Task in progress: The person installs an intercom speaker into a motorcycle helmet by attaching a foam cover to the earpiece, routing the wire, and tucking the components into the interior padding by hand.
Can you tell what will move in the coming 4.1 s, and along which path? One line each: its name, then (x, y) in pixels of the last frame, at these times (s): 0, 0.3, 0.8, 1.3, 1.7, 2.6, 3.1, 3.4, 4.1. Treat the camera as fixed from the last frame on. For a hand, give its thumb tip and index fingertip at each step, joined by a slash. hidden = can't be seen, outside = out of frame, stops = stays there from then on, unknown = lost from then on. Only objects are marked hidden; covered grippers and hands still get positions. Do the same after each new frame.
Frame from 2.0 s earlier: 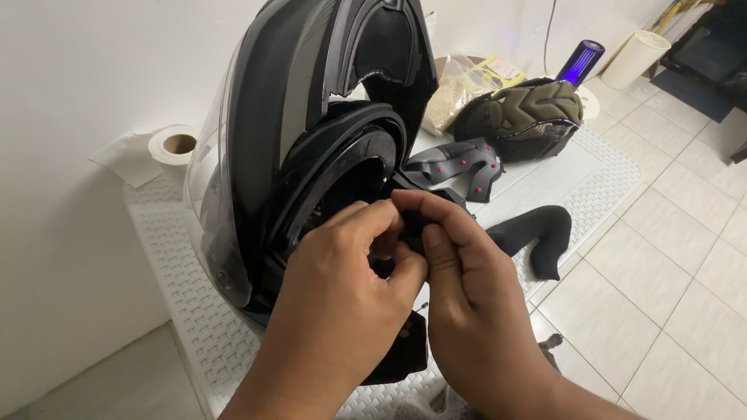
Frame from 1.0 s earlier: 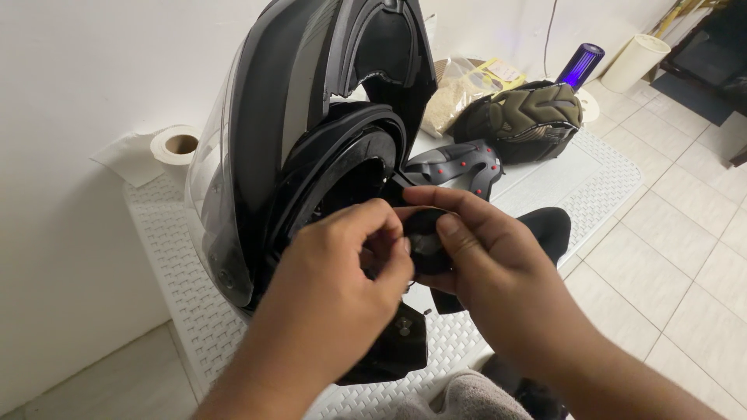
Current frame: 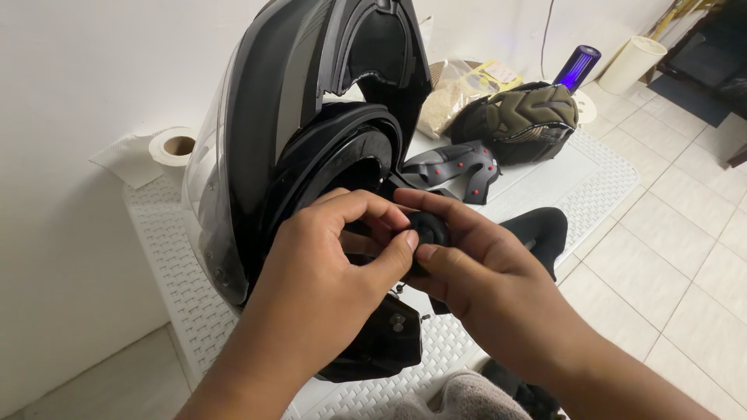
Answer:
round black wired intercom speaker: (425, 238) (418, 238) (425, 225) (421, 221) (419, 224) (425, 222) (428, 228) (431, 230) (432, 251)
left hand: (413, 239)/(404, 231) (409, 242)/(396, 229) (413, 243)/(398, 227) (414, 246)/(397, 233) (410, 241)/(396, 238) (404, 225)/(392, 227) (405, 228)/(408, 209) (409, 236)/(418, 211) (418, 251)/(405, 257)
right hand: (427, 243)/(395, 199) (413, 253)/(398, 215) (420, 240)/(404, 208) (421, 233)/(400, 204) (422, 239)/(400, 210) (438, 232)/(418, 196) (455, 220)/(408, 193) (434, 235)/(417, 202) (415, 268)/(403, 229)

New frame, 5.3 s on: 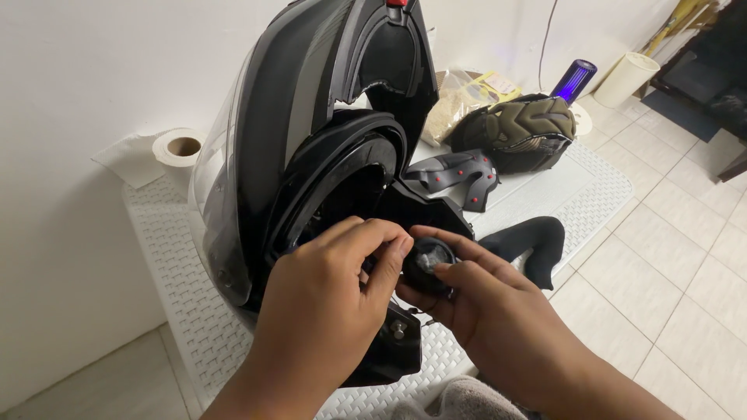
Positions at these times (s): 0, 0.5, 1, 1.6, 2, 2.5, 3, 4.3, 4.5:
black flip-up motorcycle helmet: (317, 184) (317, 184) (317, 184) (317, 184) (318, 187) (308, 197) stops
round black wired intercom speaker: (428, 264) (436, 258) (432, 265) (407, 244) (402, 246) hidden hidden hidden hidden
left hand: (407, 243)/(400, 244) (440, 293)/(419, 249) (420, 295)/(411, 222) (411, 274)/(393, 209) (412, 275)/(404, 271) (406, 275)/(398, 283) (406, 283)/(396, 294) stops
right hand: (444, 260)/(408, 235) (459, 263)/(418, 234) (441, 279)/(428, 247) (399, 250)/(410, 245) (401, 265)/(408, 232) (393, 236)/(385, 220) (388, 239)/(380, 227) (388, 240)/(408, 211) (384, 240)/(408, 204)

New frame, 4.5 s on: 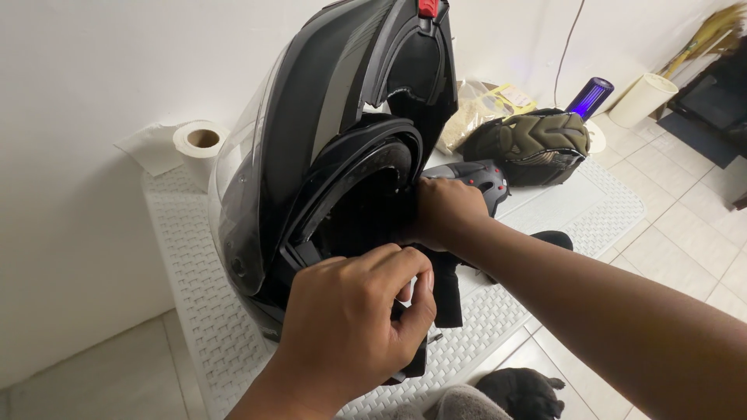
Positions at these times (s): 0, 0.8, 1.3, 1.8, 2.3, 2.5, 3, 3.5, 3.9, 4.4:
black flip-up motorcycle helmet: (334, 189) (338, 187) (352, 193) (323, 217) (319, 222) (317, 224) (307, 229) stops
round black wired intercom speaker: hidden (417, 238) (403, 248) (394, 254) (388, 258) (382, 265) (383, 273) (382, 279) (386, 284) (380, 284)
left hand: (427, 276)/(417, 286) (428, 270)/(420, 280) (459, 270)/(449, 267) (492, 263)/(490, 248) (397, 259)/(372, 240) (388, 265)/(366, 242) (388, 291)/(376, 252) (389, 291)/(383, 263) (393, 295)/(389, 270) (379, 295)/(388, 268)
right hand: (399, 240)/(424, 207) (469, 225)/(458, 218) (442, 238)/(436, 237) (438, 247)/(432, 241) (432, 234)/(423, 229) (429, 239)/(417, 238) (426, 245)/(414, 249) (426, 253)/(413, 256) stops

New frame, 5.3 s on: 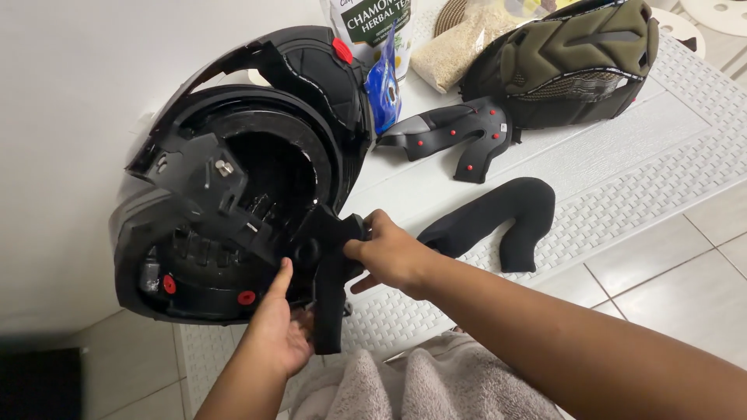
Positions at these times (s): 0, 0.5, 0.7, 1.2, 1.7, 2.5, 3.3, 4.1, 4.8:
black flip-up motorcycle helmet: (239, 192) (233, 197) (244, 190) (247, 180) (235, 189) (220, 199) (206, 222) (227, 229) (250, 223)
round black wired intercom speaker: (306, 251) (301, 252) (303, 246) (289, 244) (294, 243) (294, 266) stops
left hand: (289, 261)/(319, 292) (296, 250)/(326, 264) (301, 249)/(318, 261) (294, 245)/(289, 275) (293, 252)/(318, 265) (50, 228)/outside (143, 212)/(174, 168) (181, 197)/(191, 147) (231, 238)/(257, 202)
right hand: (345, 246)/(356, 235) (341, 258)/(352, 227) (313, 248)/(350, 232) (297, 246)/(331, 233) (299, 245)/(328, 224) (309, 228)/(311, 212) (327, 244)/(312, 221) (353, 203)/(350, 208) (337, 187)/(336, 191)

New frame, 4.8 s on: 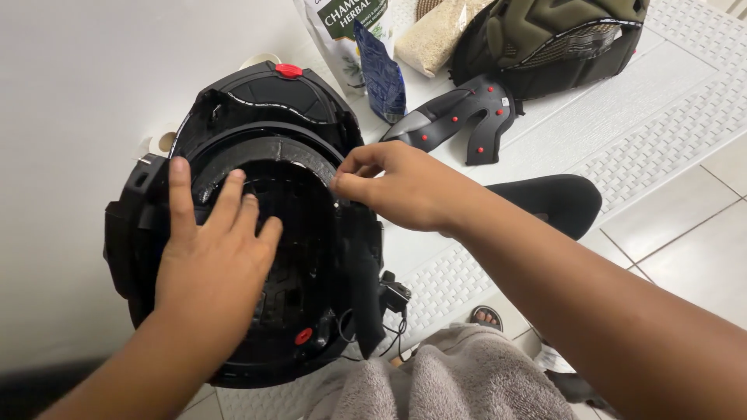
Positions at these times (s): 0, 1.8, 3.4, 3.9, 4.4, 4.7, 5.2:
black flip-up motorcycle helmet: (257, 233) (227, 261) (243, 261) (267, 257) (231, 262) (263, 248) (260, 242)
round black wired intercom speaker: (301, 270) (301, 270) (301, 270) (301, 270) (299, 276) (373, 225) (376, 227)
left hand: (242, 251)/(262, 213) (64, 196)/(138, 177) (94, 200)/(124, 181) (75, 221)/(77, 197) (272, 289)/(275, 273) (371, 238)/(349, 214) (371, 250)/(362, 218)
right hand: (335, 185)/(337, 191) (171, 405)/(181, 341) (339, 311)/(349, 262) (380, 173)/(398, 181) (376, 152)/(397, 170) (390, 161)/(407, 179) (393, 146)/(406, 164)

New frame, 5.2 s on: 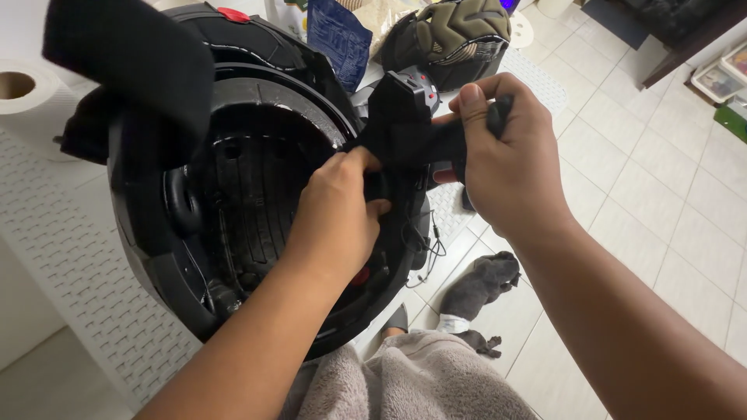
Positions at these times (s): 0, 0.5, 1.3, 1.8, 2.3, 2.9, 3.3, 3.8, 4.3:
round black wired intercom speaker: (375, 186) (364, 182) (362, 183) (368, 176) (366, 199) (368, 194) (367, 196) stops
left hand: (383, 202)/(373, 172) (381, 173)/(339, 170) (383, 197)/(350, 168) (378, 195)/(367, 157) (380, 218)/(374, 178) (339, 218)/(338, 203) (380, 232)/(362, 245) (362, 261)/(351, 255) (359, 256)/(356, 258)
right hand: (466, 84)/(455, 109) (461, 83)/(450, 109) (449, 85)/(445, 107) (445, 92)/(439, 105) (400, 145)/(417, 125) (375, 198)/(391, 178) (374, 201)/(383, 192) stops

